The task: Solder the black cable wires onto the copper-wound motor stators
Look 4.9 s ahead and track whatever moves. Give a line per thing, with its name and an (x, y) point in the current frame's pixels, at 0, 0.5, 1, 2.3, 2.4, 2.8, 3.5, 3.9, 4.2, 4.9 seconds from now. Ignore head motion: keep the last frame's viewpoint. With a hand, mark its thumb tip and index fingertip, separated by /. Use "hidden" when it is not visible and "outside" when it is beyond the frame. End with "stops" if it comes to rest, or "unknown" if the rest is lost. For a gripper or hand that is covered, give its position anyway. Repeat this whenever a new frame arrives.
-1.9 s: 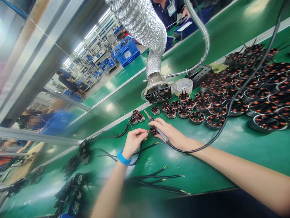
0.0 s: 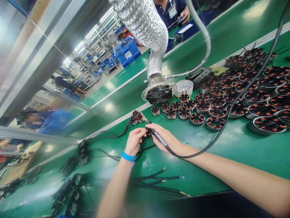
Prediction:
gray soldering iron: (157, 135) (161, 132) (161, 134) (177, 122) (176, 122) (165, 133) (160, 134) stops
copper-wound motor stator: (149, 131) (139, 125) stops
copper-wound motor stator: (156, 111) (156, 111) (156, 111) (156, 111) (155, 114) (153, 138) stops
black cable: (138, 157) (134, 153) (127, 155) hidden hidden (135, 134) stops
thin silver solder wire: (120, 106) (119, 105) (89, 117) (133, 92) (133, 94) (123, 102) (118, 114) (120, 110) (121, 107) (120, 110)
left hand: (146, 129)/(146, 131) (136, 133)/(133, 134) (118, 162)/(118, 162) (155, 116)/(156, 110) (157, 117)/(157, 113) (154, 144)/(152, 136) (145, 144)/(148, 148) (145, 143)/(146, 147) (147, 142)/(149, 145) (149, 140)/(150, 144)
right hand: (154, 135)/(145, 127) (156, 129)/(149, 124) (155, 132)/(148, 126) (170, 117)/(167, 111) (170, 117)/(167, 111) (162, 136)/(155, 124) (155, 142)/(151, 127) stops

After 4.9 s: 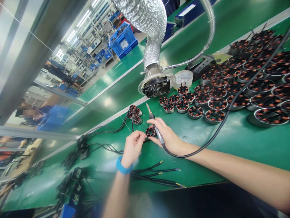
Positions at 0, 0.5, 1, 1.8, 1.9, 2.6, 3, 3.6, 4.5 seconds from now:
gray soldering iron: (157, 130) (158, 130) (158, 129) (158, 128) (158, 128) (160, 123) (160, 124) (156, 131) (156, 136)
copper-wound motor stator: (150, 132) (150, 132) (150, 131) (151, 132) (151, 132) (152, 126) (152, 126) (144, 129) (145, 128)
black cable: (142, 142) (142, 142) (142, 142) (142, 142) (142, 142) (148, 140) (140, 141) (121, 152) (123, 153)
thin silver solder wire: (115, 104) (116, 100) (116, 102) (115, 100) (115, 100) (120, 102) (118, 97) (117, 97) (112, 102)
left hand: (146, 134)/(147, 138) (148, 119)/(147, 127) (152, 126)/(151, 130) (153, 129)/(152, 132) (153, 130)/(153, 131) (146, 138)/(149, 140) (146, 137)/(146, 139) (144, 136)/(145, 138) (143, 132)/(144, 133)
right hand: (152, 136)/(147, 123) (151, 137)/(148, 122) (150, 136)/(148, 121) (150, 136)/(149, 120) (150, 136)/(149, 120) (151, 130)/(151, 115) (151, 130)/(150, 116) (146, 133)/(143, 126) (146, 134)/(145, 129)

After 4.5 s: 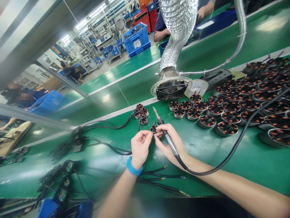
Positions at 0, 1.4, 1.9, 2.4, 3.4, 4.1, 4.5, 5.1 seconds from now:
gray soldering iron: (168, 139) (179, 135) (182, 140) (187, 136) (161, 132) (165, 132) (163, 133) (192, 135)
thin silver solder wire: (124, 96) (119, 97) (118, 99) (119, 98) (126, 94) (126, 94) (123, 95) (123, 95)
right hand: (157, 135)/(157, 130) (165, 129)/(160, 126) (167, 134)/(161, 137) (172, 129)/(165, 129) (155, 137)/(151, 121) (159, 129)/(153, 122) (158, 131)/(151, 123) (174, 126)/(170, 129)

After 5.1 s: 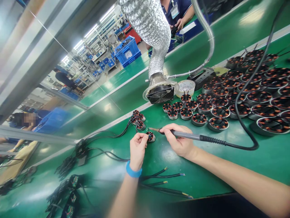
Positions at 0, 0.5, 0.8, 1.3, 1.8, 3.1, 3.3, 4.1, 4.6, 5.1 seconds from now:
gray soldering iron: (181, 134) (180, 136) (184, 133) (176, 132) (162, 134) (160, 141) (158, 136) (178, 134) (177, 135) (179, 134)
thin silver solder wire: (117, 105) (117, 105) (117, 105) (117, 105) (117, 105) (126, 100) (122, 100) (118, 103) stops
right hand: (164, 129)/(161, 132) (164, 132)/(161, 136) (167, 128)/(162, 132) (163, 127)/(159, 128) (155, 131)/(149, 126) (154, 137)/(144, 133) (153, 134)/(145, 129) (161, 131)/(159, 133) (161, 133)/(158, 136) (163, 131)/(159, 133)

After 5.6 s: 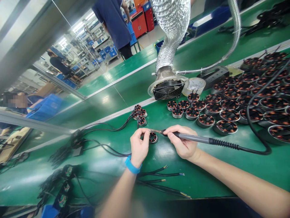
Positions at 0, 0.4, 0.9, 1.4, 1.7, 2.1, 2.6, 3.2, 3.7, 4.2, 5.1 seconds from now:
gray soldering iron: (187, 137) (187, 137) (184, 140) (186, 141) (187, 139) (167, 135) (161, 134) (160, 132) (163, 134) stops
black cable: (126, 154) (125, 155) (125, 155) (126, 155) (126, 155) (126, 155) (126, 155) (124, 155) (144, 141) (134, 156) (138, 157)
left hand: (149, 130)/(151, 133) (148, 130)/(151, 133) (148, 131)/(151, 133) (148, 131)/(151, 134) (148, 131)/(151, 133) (148, 131)/(151, 133) (148, 131)/(151, 133) (148, 130)/(149, 133) (144, 126)/(147, 128) (155, 136)/(151, 134) (157, 133)/(154, 135)
right hand: (168, 132)/(165, 135) (169, 132)/(165, 135) (167, 133)/(162, 135) (168, 135)/(164, 138) (169, 132)/(164, 133) (159, 135)/(155, 124) (155, 143)/(151, 124) (156, 139)/(151, 123) (158, 137)/(151, 126) unknown

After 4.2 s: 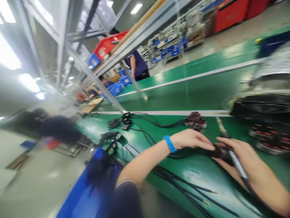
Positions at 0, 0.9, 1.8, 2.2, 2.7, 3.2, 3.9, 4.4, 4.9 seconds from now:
gray soldering iron: (232, 156) (233, 155) (236, 154) (237, 154) (234, 155) (237, 155) (234, 156) (238, 156) (233, 155)
copper-wound motor stator: (221, 153) (219, 151) (221, 150) (220, 149) (219, 149) (226, 150) (224, 150) (227, 151) (219, 147)
black cable: (179, 157) (186, 160) (187, 157) (164, 149) (162, 146) (188, 153) hidden hidden (165, 143)
thin silver solder wire: (187, 97) (185, 96) (191, 94) (213, 90) (211, 93) (201, 95) (197, 98) (214, 97) (189, 96)
left hand: (218, 152)/(210, 149) (224, 151)/(213, 152) (221, 152)/(211, 151) (210, 149)/(206, 151) (209, 149)/(202, 152) (231, 153)/(218, 153) (224, 151)/(210, 147) (229, 151)/(218, 154) (225, 146)/(217, 151)

